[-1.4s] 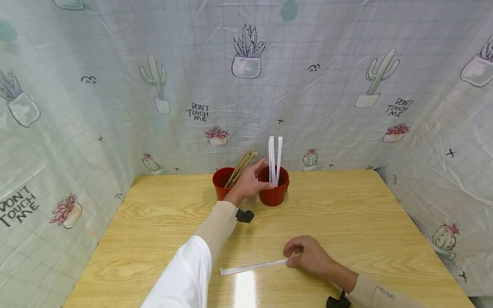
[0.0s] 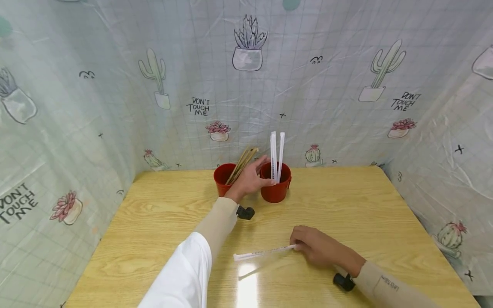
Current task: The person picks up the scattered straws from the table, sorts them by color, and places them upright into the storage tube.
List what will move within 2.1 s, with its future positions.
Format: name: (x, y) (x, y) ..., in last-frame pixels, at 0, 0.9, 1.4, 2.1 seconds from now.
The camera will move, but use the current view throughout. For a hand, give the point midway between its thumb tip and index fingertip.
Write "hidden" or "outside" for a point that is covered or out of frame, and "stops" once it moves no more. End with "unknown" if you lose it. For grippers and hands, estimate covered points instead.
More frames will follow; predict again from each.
white paper-wrapped straw: (266, 252) (286, 146) (289, 133) (290, 138)
right hand: (292, 250) (287, 176) (283, 163) (285, 166)

